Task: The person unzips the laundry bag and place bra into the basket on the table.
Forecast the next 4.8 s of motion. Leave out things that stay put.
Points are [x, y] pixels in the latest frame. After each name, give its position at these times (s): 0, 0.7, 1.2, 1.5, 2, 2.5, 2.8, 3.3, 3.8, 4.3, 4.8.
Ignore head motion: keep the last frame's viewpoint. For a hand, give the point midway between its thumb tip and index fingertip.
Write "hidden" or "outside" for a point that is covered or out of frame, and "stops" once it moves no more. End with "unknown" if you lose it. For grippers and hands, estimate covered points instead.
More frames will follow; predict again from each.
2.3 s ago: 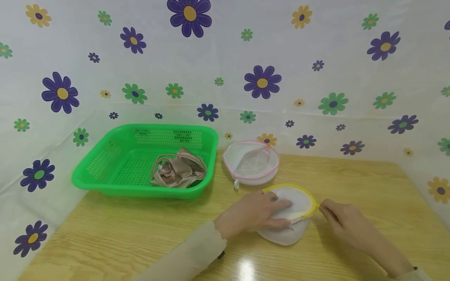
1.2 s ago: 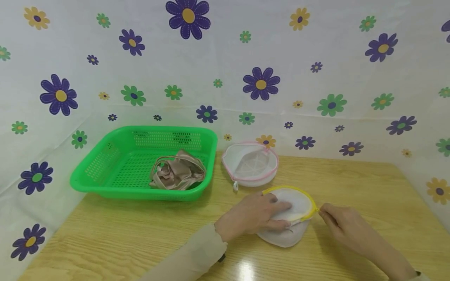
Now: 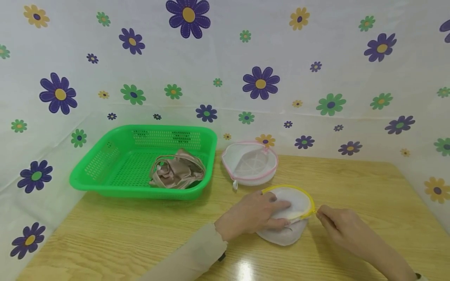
yellow-trimmed white mesh laundry bag: [288, 215] [288, 215] [289, 214] [289, 215] [289, 214] [289, 215] [290, 215] [289, 215] [289, 215] [292, 211] [298, 210]
right hand: [306, 214] [305, 214] [306, 214] [307, 214] [306, 214] [306, 216] [304, 217] [304, 219] [301, 221] [307, 217] [315, 212]

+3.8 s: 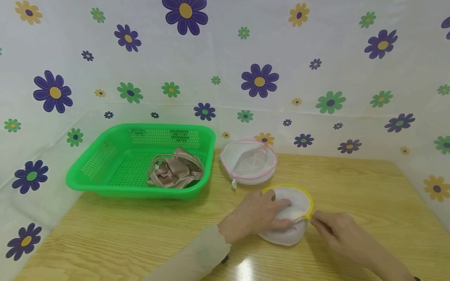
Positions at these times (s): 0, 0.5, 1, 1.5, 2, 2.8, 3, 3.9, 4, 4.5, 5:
yellow-trimmed white mesh laundry bag: [288, 214] [291, 210] [297, 209] [299, 208] [297, 206] [295, 206] [295, 207] [305, 220] [305, 219] [300, 217] [296, 214]
dusty pink lace-trimmed bra: hidden hidden hidden hidden hidden [303, 212] [303, 212] [323, 224] [323, 224] [322, 220] [320, 214]
left hand: [279, 207] [273, 217] [270, 200] [283, 213] [280, 202] [264, 199] [267, 202] [286, 224] [287, 226] [280, 231] [274, 228]
right hand: [300, 220] [306, 217] [315, 211] [313, 213] [314, 209] [287, 211] [294, 215] [309, 224] [308, 223] [304, 221] [304, 215]

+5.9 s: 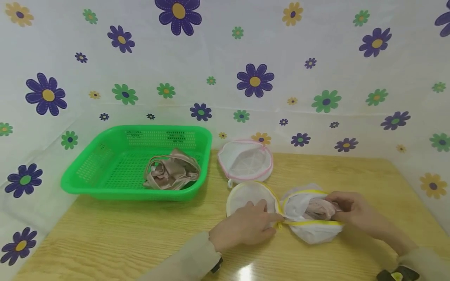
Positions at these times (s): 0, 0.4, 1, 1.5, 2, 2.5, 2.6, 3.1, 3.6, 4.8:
dusty pink lace-trimmed bra: [320, 208] [307, 202] [303, 211] [306, 204] [322, 203] [322, 203] [323, 204] [332, 198] [333, 197] [339, 199]
right hand: [309, 204] [293, 196] [287, 212] [294, 207] [317, 203] [322, 201] [324, 200] [335, 195] [337, 196] [348, 198]

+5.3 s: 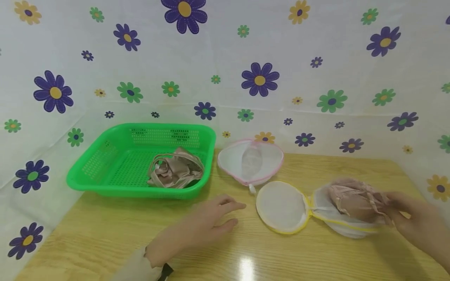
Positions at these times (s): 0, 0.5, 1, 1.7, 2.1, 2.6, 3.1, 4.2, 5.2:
yellow-trimmed white mesh laundry bag: [319, 210] [338, 192] [342, 185] stops
dusty pink lace-trimmed bra: [356, 201] [378, 190] [377, 184] [376, 182] [381, 175] [387, 163] [378, 153] [330, 142] [277, 142]
left hand: [234, 210] [219, 205] [195, 196] [156, 186] [154, 185] stops
right hand: [357, 196] [381, 184] [383, 182] [383, 183] [387, 175] [392, 169] [379, 163] [335, 150] [283, 149]

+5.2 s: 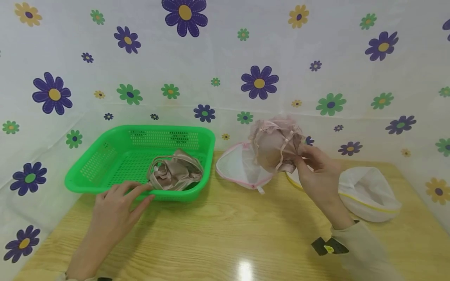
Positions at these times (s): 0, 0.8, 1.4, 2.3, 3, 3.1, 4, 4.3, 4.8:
dusty pink lace-trimmed bra: [277, 144] [246, 147] [227, 146] [188, 142] [179, 159] [177, 160] [173, 164] stops
right hand: [282, 151] [252, 152] [234, 151] [200, 143] [188, 158] [187, 160] [188, 169] [214, 169] [266, 166]

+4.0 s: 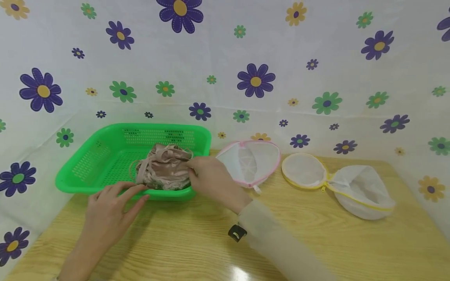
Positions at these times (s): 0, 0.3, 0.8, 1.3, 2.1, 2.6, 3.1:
yellow-trimmed white mesh laundry bag: [339, 186] [339, 186] [339, 186] [339, 186] [340, 182] [338, 176] [338, 173]
right hand: [183, 168] [210, 168] [262, 165] [308, 181] [333, 199] [338, 192] [339, 188]

